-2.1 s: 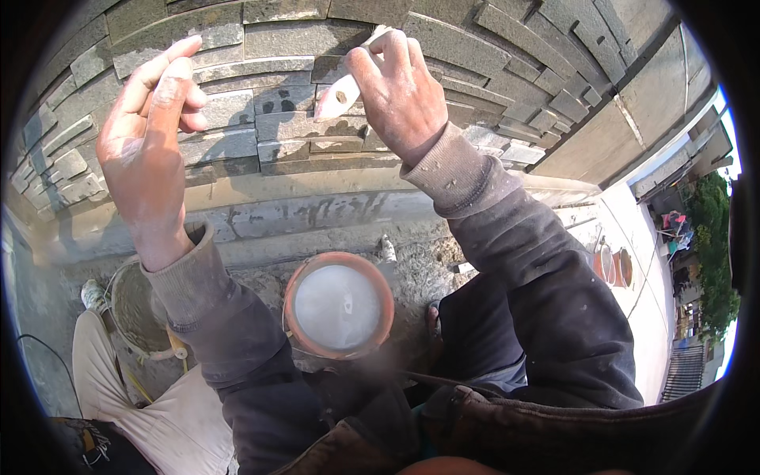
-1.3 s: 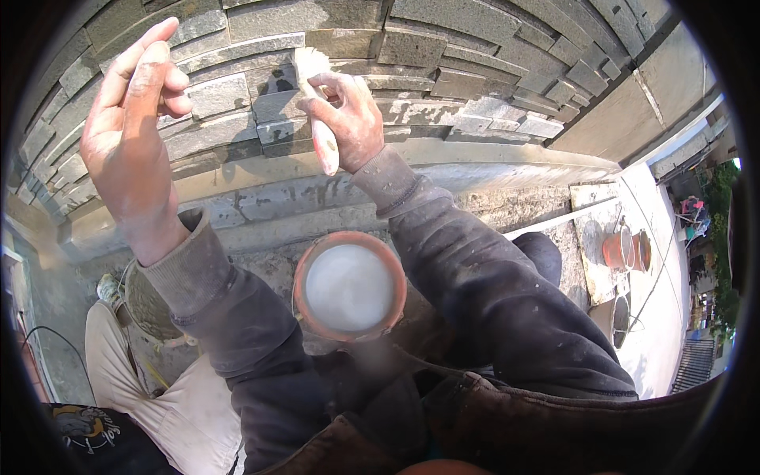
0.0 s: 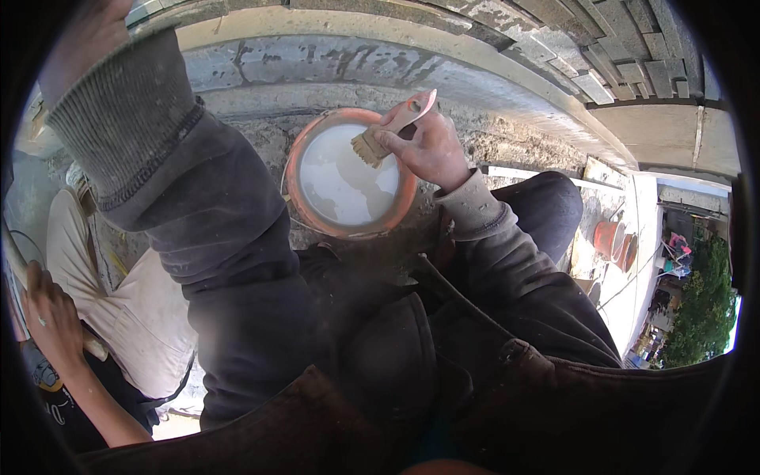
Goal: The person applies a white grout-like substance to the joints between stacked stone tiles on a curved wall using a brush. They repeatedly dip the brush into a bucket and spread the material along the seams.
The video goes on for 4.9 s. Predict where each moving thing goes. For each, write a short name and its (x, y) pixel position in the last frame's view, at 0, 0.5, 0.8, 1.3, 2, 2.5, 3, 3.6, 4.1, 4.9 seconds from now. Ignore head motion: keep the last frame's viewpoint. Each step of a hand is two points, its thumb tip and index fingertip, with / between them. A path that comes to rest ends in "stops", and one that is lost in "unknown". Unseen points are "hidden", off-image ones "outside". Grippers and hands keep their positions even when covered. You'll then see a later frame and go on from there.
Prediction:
wooden paintbrush with orange-tipped handle: (392, 128) (384, 175) (503, 41) outside outside outside outside (521, 51) (376, 185) (552, 37)
right hand: (384, 134)/(392, 123) (385, 176)/(379, 172) (484, 31)/(494, 21) outside outside outside (431, 0)/outside (492, 44)/(496, 39) (374, 195)/(370, 181) (542, 25)/(555, 20)

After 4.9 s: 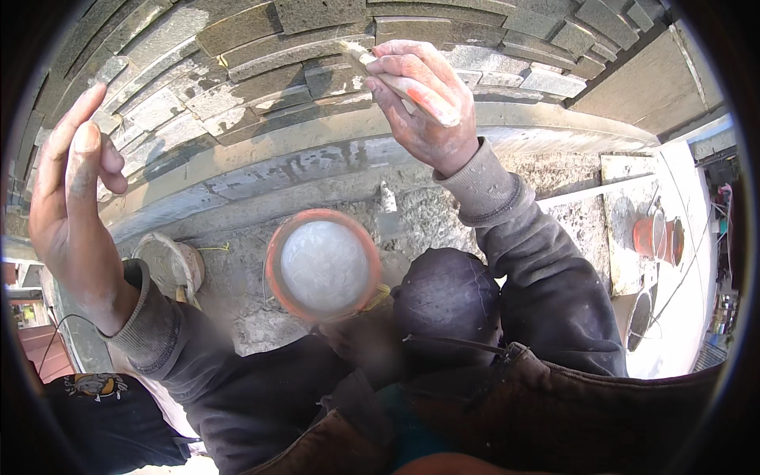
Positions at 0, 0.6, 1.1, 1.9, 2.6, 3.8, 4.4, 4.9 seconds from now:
wooden paintbrush with orange-tipped handle: (398, 83) (375, 46) (355, 16) (469, 85) (484, 99) (440, 49) (446, 49) (509, 50)
left hand: (93, 135)/(102, 97) (355, 346)/(363, 326) (358, 356)/(367, 338) (343, 342)/(349, 314) (335, 324)/(342, 300) (341, 259)/(348, 243) (338, 210)/(342, 205) (325, 253)/(334, 238)
right hand: (385, 76)/(384, 64) (312, 2)/(355, 15) (359, 20)/(354, 20) (438, 76)/(430, 70) (464, 98)/(463, 96) (446, 56)/(458, 42) (451, 49)/(448, 36) (493, 47)/(509, 35)

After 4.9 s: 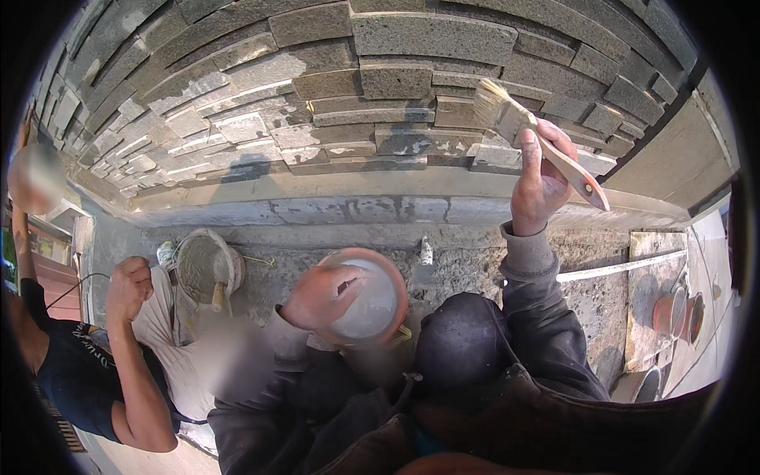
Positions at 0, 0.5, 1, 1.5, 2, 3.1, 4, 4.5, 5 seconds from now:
wooden paintbrush with orange-tipped handle: (538, 139) (501, 108) (336, 107) (346, 110) (352, 290) (570, 180) (617, 179) (619, 188) (621, 198)
left hand: (361, 287)/(371, 276) (353, 299)/(364, 288) (357, 308)/(368, 301) (351, 316)/(363, 308) (345, 321)/(360, 309) (289, 220)/(295, 235) (297, 211)/(295, 227) (306, 208)/(304, 225) (303, 208)/(304, 224)
right hand: (525, 136)/(539, 125) (474, 93)/(478, 86) (327, 125)/(310, 112) (338, 129)/(325, 117) (359, 297)/(358, 291) (564, 167)/(574, 167) (615, 168)/(617, 166) (648, 166)/(649, 165) (642, 155)/(644, 155)

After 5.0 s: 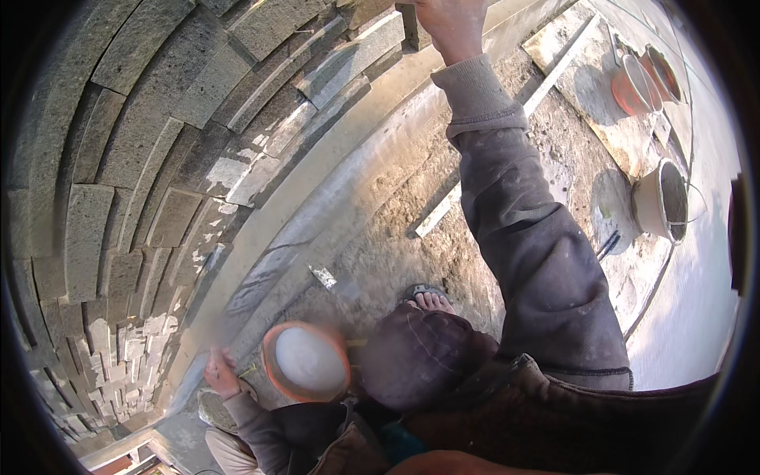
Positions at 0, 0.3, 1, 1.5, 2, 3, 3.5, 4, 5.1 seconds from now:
wooden paintbrush with orange-tipped handle: (408, 66) (411, 79) (294, 347) (280, 154) (283, 176) (238, 232) (248, 232) (282, 208) (317, 156)
left hand: (210, 347)/(226, 350) (211, 358)/(227, 361) (196, 399)/(215, 391) (197, 385)/(216, 382) (202, 399)/(222, 394) (211, 441)/(233, 433) (213, 445)/(235, 438) (210, 436)/(230, 429) (210, 384)/(229, 386)
right hand: outside (393, 81)/(396, 63) (301, 354)/(295, 348) (274, 161)/(276, 135) (262, 185)/(255, 173) (222, 241)/(209, 238) (231, 238)/(222, 239) (262, 214)/(250, 211) (278, 168)/(272, 155)

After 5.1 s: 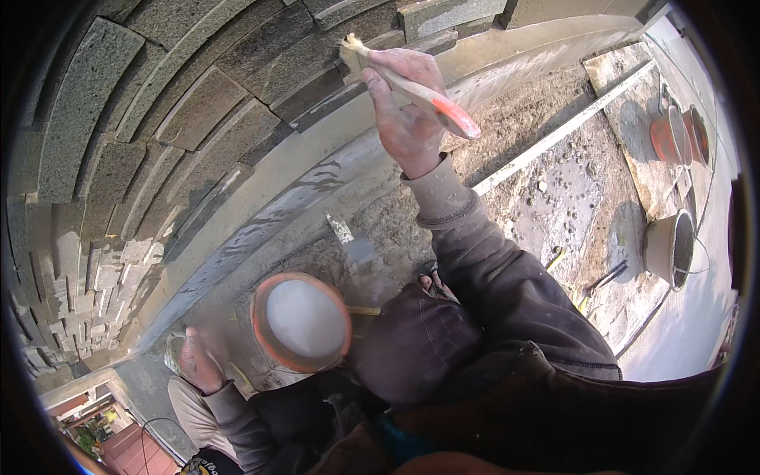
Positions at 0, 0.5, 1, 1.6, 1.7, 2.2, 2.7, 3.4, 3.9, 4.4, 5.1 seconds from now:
wooden paintbrush with orange-tipped handle: (406, 83) (459, 23) (554, 13) (487, 27) (533, 28) (510, 35) (496, 29) (371, 46) outside outside (543, 2)
left hand: (189, 330)/(210, 336) (193, 302)/(213, 309) (196, 287)/(216, 296) (199, 283)/(216, 293) (198, 282)/(216, 291) (200, 289)/(219, 297) (200, 296)/(220, 302) (205, 294)/(226, 301) (210, 290)/(231, 299) (210, 286)/(231, 295) (207, 285)/(229, 296)
right hand: (353, 83)/(354, 65) (433, 19)/(441, 5) outside (484, 11)/(489, 4) (516, 12)/(521, 9) (491, 16)/(497, 3) (475, 13)/outside (362, 51)/(334, 28) outside outside outside

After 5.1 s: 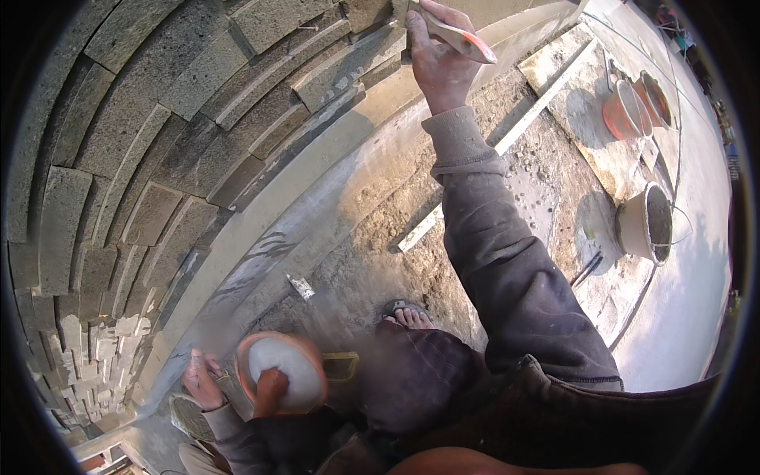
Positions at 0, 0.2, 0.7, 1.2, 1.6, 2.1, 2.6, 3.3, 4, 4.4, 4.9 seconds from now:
wooden paintbrush with orange-tipped handle: (439, 26) (458, 41) (393, 71) (298, 181) (269, 365) (279, 312) (454, 78) (373, 120) (445, 87) (477, 70) (416, 89)
left hand: (191, 350)/(212, 358) (190, 353)/(211, 359) (192, 355)/(212, 362) (188, 384)/(210, 385) (168, 413)/(176, 398) (164, 430)/(183, 423) (161, 382)/(180, 380) (165, 374)/(184, 374) (164, 371)/(182, 371) (168, 373)/(186, 373) (170, 380)/(189, 381)
right hand: (412, 23)/(421, 12) (410, 37)/(421, 27) (355, 77)/(357, 59) (273, 195)/(271, 174) (278, 370)/(266, 366) (275, 323)/(269, 308) (432, 71)/(441, 60) (382, 113)/(389, 103) (424, 82)/(430, 78) (457, 68)/(461, 63) (419, 78)/(423, 72)

